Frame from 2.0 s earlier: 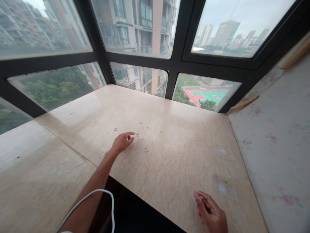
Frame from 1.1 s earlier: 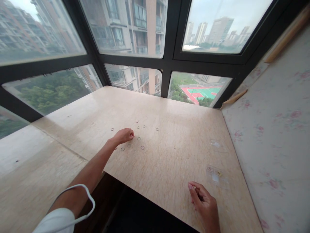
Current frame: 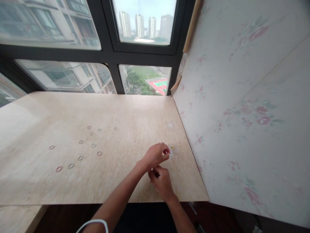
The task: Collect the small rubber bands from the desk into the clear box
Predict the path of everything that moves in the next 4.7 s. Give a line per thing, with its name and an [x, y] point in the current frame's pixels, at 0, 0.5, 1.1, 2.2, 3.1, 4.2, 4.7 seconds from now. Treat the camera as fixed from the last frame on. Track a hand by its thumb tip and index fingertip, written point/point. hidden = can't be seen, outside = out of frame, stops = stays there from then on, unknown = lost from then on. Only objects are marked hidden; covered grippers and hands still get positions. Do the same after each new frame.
red rubber band: [59, 169] [59, 169] [59, 169] [56, 172] [57, 160] [168, 152] [166, 153]
left hand: [167, 154]/[169, 155] [167, 150]/[168, 153] [111, 167]/[113, 166] [100, 172]/[98, 181] [107, 173]/[109, 178] [108, 169]/[108, 168] [108, 169]/[109, 169]
right hand: [149, 169]/[151, 175] [149, 170]/[148, 172] [147, 172]/[147, 172] [53, 173]/[62, 170] [55, 163]/[65, 163] [168, 153]/[169, 155] [170, 154]/[171, 154]

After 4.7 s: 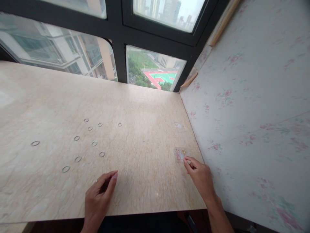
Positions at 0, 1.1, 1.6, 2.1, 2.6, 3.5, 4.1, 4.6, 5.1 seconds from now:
dark brown rubber band: [102, 154] [102, 154] [102, 154] [102, 154] [103, 158] [175, 151] [181, 157] hidden hidden
left hand: [116, 176]/[115, 175] [87, 138]/[89, 136] [71, 152]/[73, 152] [101, 157]/[102, 158] [99, 159]/[98, 164] [176, 153]/[173, 155] [180, 157]/[179, 158] [169, 158]/[170, 158] [130, 160]/[133, 159]

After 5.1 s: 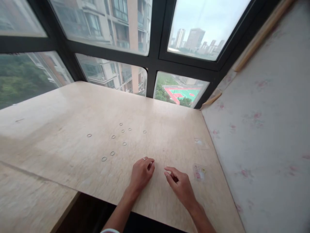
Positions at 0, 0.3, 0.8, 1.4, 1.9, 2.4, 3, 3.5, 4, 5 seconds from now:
dark purple rubber band: [121, 124] [121, 124] [118, 124] [133, 133] [197, 175] [200, 175] hidden hidden hidden hidden
dark green rubber band: [104, 159] [104, 159] [104, 159] [104, 159] [104, 159] [104, 159] [104, 159] [104, 159] [103, 162] [196, 171]
left hand: [150, 162]/[152, 163] [148, 162]/[151, 161] [149, 164]/[152, 164] [148, 161]/[151, 159] [150, 162]/[151, 161] [150, 161]/[151, 161] [145, 162]/[147, 161] [99, 162]/[97, 158] [101, 164]/[100, 168] [197, 171]/[195, 172]
right hand: [169, 174]/[166, 173] [133, 137]/[132, 133] [118, 125]/[120, 125] [132, 135]/[133, 137] [198, 176]/[196, 177] [204, 179]/[201, 176] [194, 189]/[191, 184] [193, 191]/[191, 185] [193, 192]/[190, 186] [195, 189]/[189, 184]

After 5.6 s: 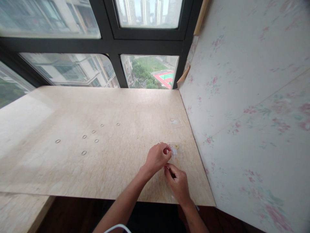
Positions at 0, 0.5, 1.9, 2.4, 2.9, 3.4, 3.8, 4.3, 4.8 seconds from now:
dark green rubber band: [172, 152] [180, 152] hidden hidden hidden hidden hidden hidden hidden
black rubber band: [84, 153] [84, 153] [84, 153] [84, 153] [84, 155] [87, 154] [99, 144] [145, 144] [178, 152]
left hand: [169, 152]/[170, 153] [179, 153]/[180, 152] [114, 166]/[118, 166] [110, 166]/[113, 168] [109, 167]/[109, 172] [110, 166]/[114, 165] [110, 164]/[115, 164] [109, 161]/[113, 160] [111, 162]/[114, 160]
right hand: [166, 168]/[162, 166] [166, 168]/[166, 175] [159, 166]/[159, 164] [88, 155]/[91, 149] [83, 155]/[87, 153] [86, 154]/[88, 155] [98, 146]/[104, 146] [143, 147]/[148, 147] [180, 152]/[179, 154]

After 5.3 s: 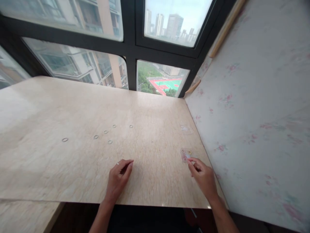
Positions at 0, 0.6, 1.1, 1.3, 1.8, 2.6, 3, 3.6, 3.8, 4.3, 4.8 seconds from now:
green rubber band: [110, 142] [110, 142] [109, 144] [109, 146] [114, 142] [196, 151] [195, 154] hidden hidden hidden hidden
left hand: [131, 164]/[134, 163] [107, 148]/[105, 144] [108, 146]/[108, 149] [107, 149]/[106, 152] [114, 143]/[114, 148] [193, 151]/[193, 152] [193, 155]/[193, 157] [168, 150]/[169, 151] [139, 153]/[139, 154] [125, 155]/[127, 156] [124, 156]/[127, 157]
right hand: [188, 162]/[186, 162] [170, 171]/[169, 170] [170, 171]/[169, 170] [171, 170]/[170, 170] [172, 170]/[170, 170] [173, 169]/[173, 174] [173, 170]/[177, 177] [174, 168]/[170, 168] [172, 167]/[169, 168] [138, 139]/[138, 136] [130, 129]/[131, 129]

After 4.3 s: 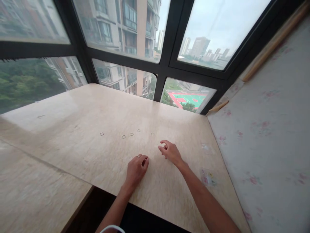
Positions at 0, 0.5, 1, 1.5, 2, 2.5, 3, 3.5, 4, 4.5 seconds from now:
gray-green rubber band: [153, 134] [152, 134] [154, 139] [192, 161] [219, 180] [218, 179] hidden hidden hidden hidden
dark gray rubber band: [124, 137] [124, 137] [124, 137] [124, 137] [124, 137] [124, 137] [124, 137] [124, 137] [123, 137] [146, 138]
left hand: [147, 158]/[148, 160] [146, 159]/[148, 160] [145, 158]/[147, 159] [146, 157]/[147, 158] [147, 157]/[146, 157] [148, 157]/[147, 157] [142, 153]/[142, 153] [123, 138]/[123, 137] [121, 139]/[123, 140] [150, 141]/[147, 141]
right hand: [160, 146]/[160, 144] [153, 136]/[153, 135] [155, 139]/[155, 140] [193, 160]/[193, 161] [223, 182]/[222, 184] [222, 181]/[219, 182] [196, 188]/[193, 188] [197, 187]/[195, 186] stops

